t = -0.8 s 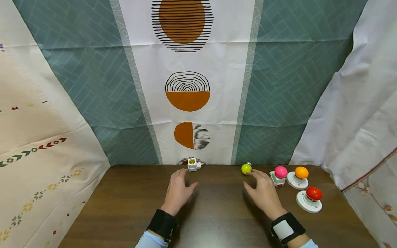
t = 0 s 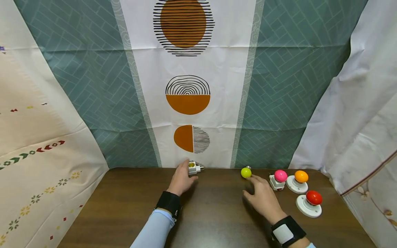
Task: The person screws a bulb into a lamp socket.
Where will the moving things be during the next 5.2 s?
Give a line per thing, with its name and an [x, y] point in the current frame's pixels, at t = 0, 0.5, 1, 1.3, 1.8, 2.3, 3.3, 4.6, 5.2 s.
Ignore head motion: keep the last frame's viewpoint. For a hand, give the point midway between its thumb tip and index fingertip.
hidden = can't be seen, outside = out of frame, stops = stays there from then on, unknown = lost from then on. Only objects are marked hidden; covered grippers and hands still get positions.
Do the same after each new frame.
white plug-in lamp socket: [193, 167] [195, 169] [194, 171] [195, 174] [196, 180] [207, 186] [215, 192] [217, 194] [219, 192]
yellow-green bulb: [246, 172] [246, 172] [246, 172] [246, 172] [246, 172] [246, 172] [245, 174] [238, 174] [227, 179]
left hand: [191, 168] [192, 169] [193, 173] [193, 176] [194, 181] [205, 188] [213, 195] [216, 196] [218, 194]
right hand: [244, 185] [244, 186] [245, 186] [245, 186] [245, 182] [244, 177] [240, 178] [234, 174] [224, 180]

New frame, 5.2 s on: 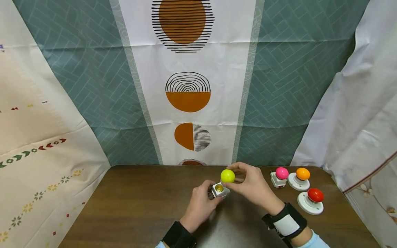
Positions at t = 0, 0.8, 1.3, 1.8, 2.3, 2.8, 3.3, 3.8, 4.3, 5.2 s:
yellow-green bulb: [228, 177] [221, 185] stops
right hand: [224, 178] [216, 187] [218, 186] [219, 181] [218, 185] stops

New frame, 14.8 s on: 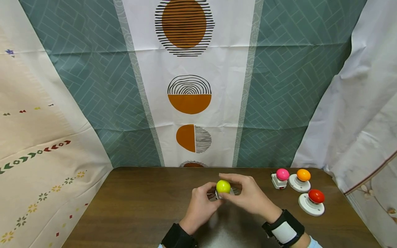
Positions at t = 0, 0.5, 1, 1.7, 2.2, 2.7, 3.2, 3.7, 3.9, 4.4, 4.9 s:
white plug-in lamp socket: [220, 195] [220, 194] [220, 195] [220, 194] [221, 193] [221, 192] [221, 190] [218, 184] [220, 185] [228, 184] [232, 186]
yellow-green bulb: [223, 187] [223, 187] [223, 187] [224, 187] [224, 185] [224, 185] [224, 182] [217, 176] [218, 177] [226, 175] [230, 176]
left hand: [222, 193] [223, 193] [222, 194] [223, 193] [224, 192] [223, 191] [222, 189] [217, 183] [218, 184] [223, 189] [224, 190]
right hand: [218, 187] [218, 188] [218, 188] [218, 188] [219, 186] [219, 184] [222, 181] [221, 188] [219, 188] [223, 185] [227, 185]

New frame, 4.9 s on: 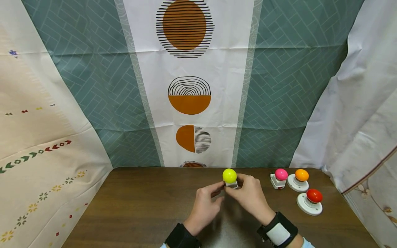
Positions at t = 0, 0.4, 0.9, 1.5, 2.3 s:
white plug-in lamp socket: [231, 185] [240, 182] [263, 190] [282, 196] [283, 199]
yellow-green bulb: [230, 176] [243, 174] [269, 185] [287, 190] [288, 192]
left hand: [224, 190] [211, 183] [197, 190] [195, 194] [196, 196]
right hand: [226, 184] [238, 186] [263, 193] [281, 198] [285, 201]

